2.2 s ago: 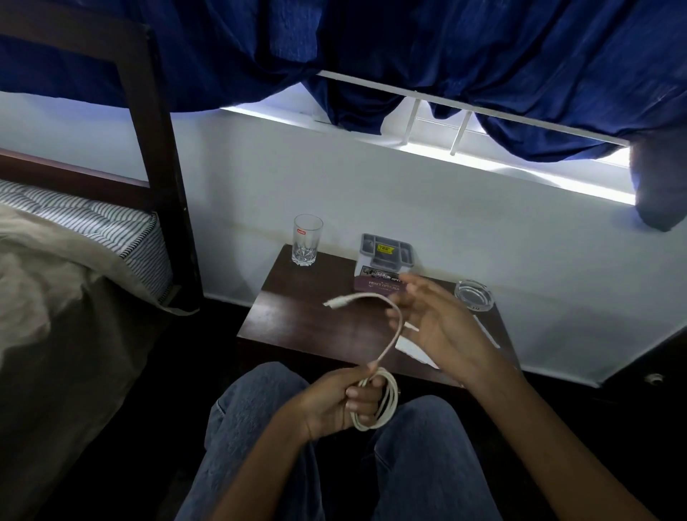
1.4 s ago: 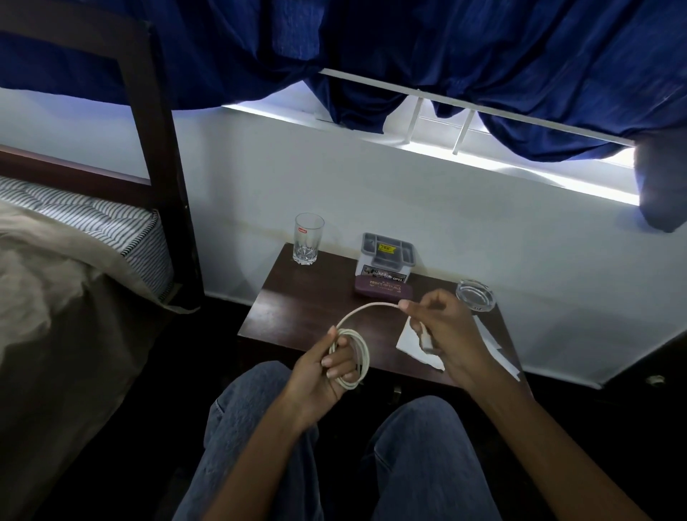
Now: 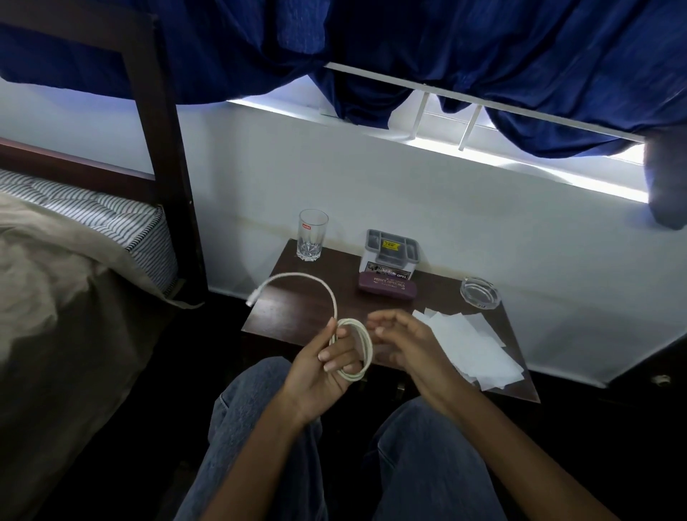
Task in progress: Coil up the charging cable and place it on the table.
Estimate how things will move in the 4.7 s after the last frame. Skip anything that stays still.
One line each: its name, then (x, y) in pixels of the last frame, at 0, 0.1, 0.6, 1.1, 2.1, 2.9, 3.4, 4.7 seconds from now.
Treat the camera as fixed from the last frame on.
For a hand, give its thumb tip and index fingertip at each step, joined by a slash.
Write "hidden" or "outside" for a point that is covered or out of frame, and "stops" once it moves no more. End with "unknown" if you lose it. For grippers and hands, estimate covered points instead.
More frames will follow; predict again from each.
white charging cable: (352, 347) (358, 352) (366, 362) (365, 369) (350, 350) (347, 346) (346, 340) (341, 347)
left hand: (338, 319)/(345, 336) (350, 321)/(353, 341) (366, 333)/(365, 348) (366, 334)/(367, 354) (345, 323)/(351, 338) (336, 318)/(346, 333) (332, 316)/(340, 331) (323, 325)/(334, 332)
right hand: (375, 331)/(365, 320) (379, 312)/(366, 308) (391, 276)/(384, 266) (384, 325)/(372, 335) (366, 323)/(358, 293) (370, 355)/(367, 348) (402, 339)/(402, 331) (356, 347)/(356, 345)

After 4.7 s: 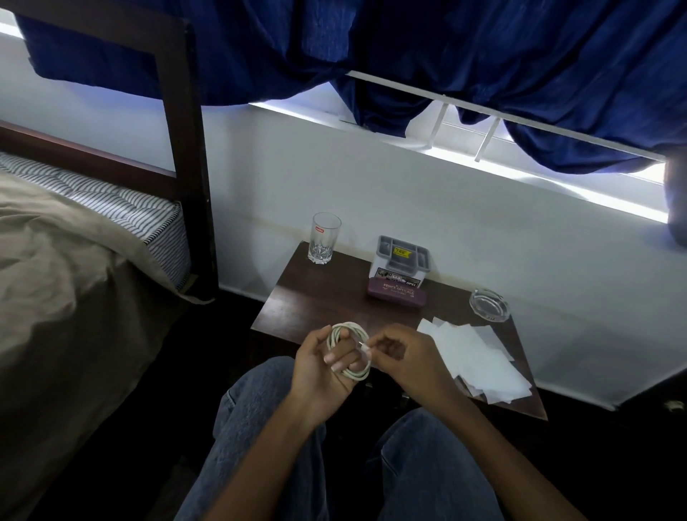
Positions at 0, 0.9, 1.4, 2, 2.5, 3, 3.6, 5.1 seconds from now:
white charging cable: (350, 350) (343, 347) (364, 352) (361, 351) (359, 346) (366, 347) (355, 350) (372, 347)
left hand: (333, 327)/(345, 335) (330, 324)/(342, 332) (348, 338)/(370, 344) (364, 350)/(364, 340) (368, 351)/(373, 340) (352, 325)/(365, 338) (334, 327)/(345, 340) (350, 327)/(363, 334)
right hand: (365, 351)/(366, 349) (360, 362)/(354, 353) (370, 360)/(370, 351) (367, 359)/(364, 347) (370, 361)/(360, 352) (390, 350)/(380, 349) (375, 352)/(369, 363) (385, 350)/(377, 337)

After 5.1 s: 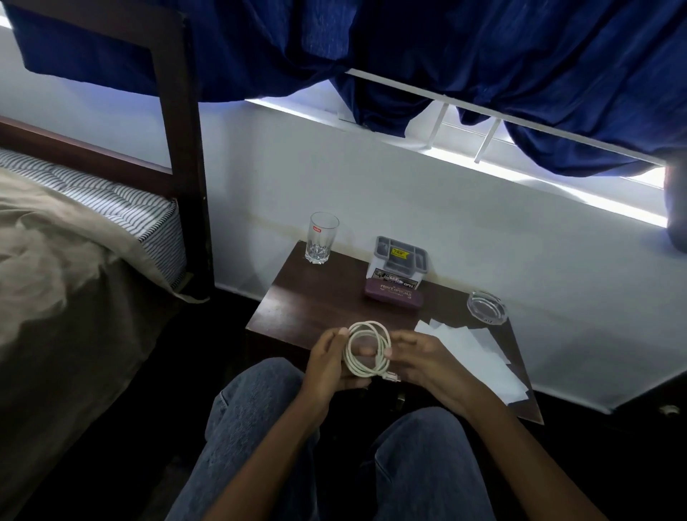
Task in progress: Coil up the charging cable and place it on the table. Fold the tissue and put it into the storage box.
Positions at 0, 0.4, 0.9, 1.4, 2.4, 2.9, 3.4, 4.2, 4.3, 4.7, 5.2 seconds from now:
white charging cable: (368, 349) (431, 319) (445, 297) (440, 302) stops
small stack of white tissues: (425, 342) (425, 342) (425, 342) (425, 342) (425, 342) (420, 341) (415, 301) (373, 322) (372, 321) (384, 324) (397, 313)
left hand: (346, 329)/(359, 336) (375, 308)/(389, 312) (405, 309)/(410, 279) (399, 311)/(402, 289) (400, 335)/(408, 336) (399, 318)/(410, 316) (393, 295)/(407, 315) (367, 303)/(370, 310) (365, 303)/(370, 309) (378, 306)/(384, 312) (383, 291)/(403, 299)
right hand: (381, 353)/(373, 339) (441, 327)/(435, 319) (450, 303)/(452, 298) (446, 307)/(447, 307) (453, 333)/(447, 333) (431, 346)/(426, 347) (409, 321)/(408, 321) (409, 346)/(413, 347) (418, 344)/(416, 348) (435, 307)/(436, 308) (413, 297)/(409, 294)

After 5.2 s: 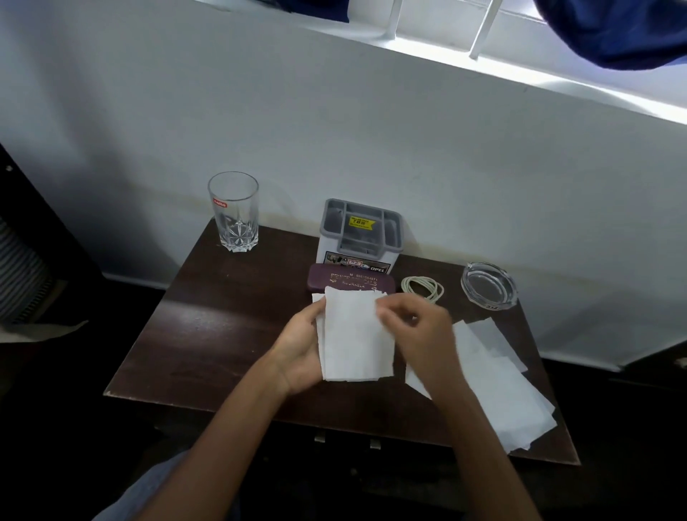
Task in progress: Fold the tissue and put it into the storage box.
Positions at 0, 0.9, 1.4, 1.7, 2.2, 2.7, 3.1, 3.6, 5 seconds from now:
small stack of white tissues: (355, 335) (360, 339) (343, 348) (343, 348) (344, 347) (361, 341) (372, 352) (371, 366) (373, 322)
left hand: (333, 297)/(366, 306) (351, 319)/(366, 319) (337, 328)/(345, 331) (335, 328)/(344, 333) (336, 325)/(345, 329) (355, 317)/(381, 318) (370, 328)/(389, 333) (362, 304)/(392, 338) (353, 319)/(357, 305)
right hand: (378, 309)/(372, 305) (410, 308)/(408, 306) (396, 373)/(412, 370) (407, 362)/(408, 367) (436, 322)/(436, 322) (372, 318)/(366, 317) (397, 305)/(397, 293) (388, 320)/(385, 310) (406, 322)/(403, 311)

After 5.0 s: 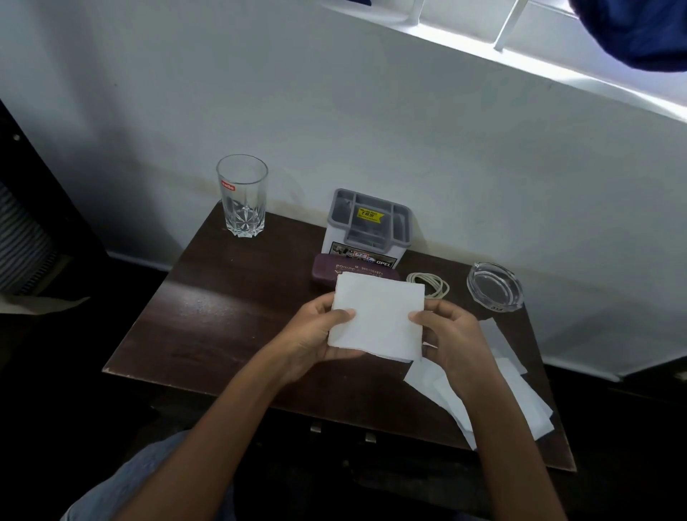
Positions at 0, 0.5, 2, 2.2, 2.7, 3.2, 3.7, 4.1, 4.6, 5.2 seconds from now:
small stack of white tissues: (377, 316) (379, 321) (375, 309) (413, 276) (423, 218) (404, 225) (409, 222) stops
small stack of white tissues: (432, 381) (432, 381) (432, 381) (432, 381) (432, 381) (432, 381) (432, 381) (440, 367) (394, 320) (358, 337)
left hand: (356, 311)/(362, 298) (348, 317)/(362, 308) (344, 297)/(348, 288) (333, 287)/(339, 279) (332, 296)/(343, 292) (339, 299)/(350, 296) (342, 305)/(354, 303) (358, 321)/(371, 320) (368, 312)/(384, 335) (348, 321)/(356, 322)
right hand: (410, 317)/(408, 307) (415, 324)/(405, 313) (409, 310)/(414, 310) (446, 283)/(453, 284) (454, 205)/(450, 205) (416, 217)/(416, 218) (471, 312)/(465, 311) (409, 362)/(415, 358) (375, 346)/(369, 346) (467, 332)/(460, 331)

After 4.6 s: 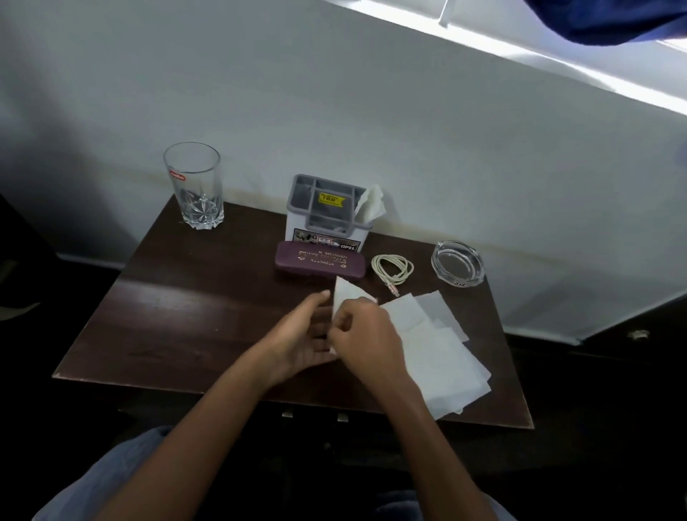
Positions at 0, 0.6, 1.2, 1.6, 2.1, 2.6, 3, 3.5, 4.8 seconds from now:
small stack of white tissues: (352, 301) (321, 321) (315, 323) (317, 324) (325, 327) (341, 328) (348, 328) (352, 348) (318, 325)
left hand: (332, 296)/(348, 317) (313, 306)/(322, 307) (308, 303)/(315, 306) (309, 304)/(318, 308) (320, 307)/(331, 309) (322, 295)/(349, 299) (326, 303)/(350, 306) (331, 291)/(366, 313) (307, 306)/(315, 307)
right hand: (338, 328)/(332, 329) (429, 308)/(421, 307) (414, 349)/(417, 351) (391, 357)/(405, 352) (391, 324)/(391, 327) (401, 280)/(397, 283) (388, 302)/(390, 299) (369, 302)/(358, 300) (392, 362)/(404, 356)

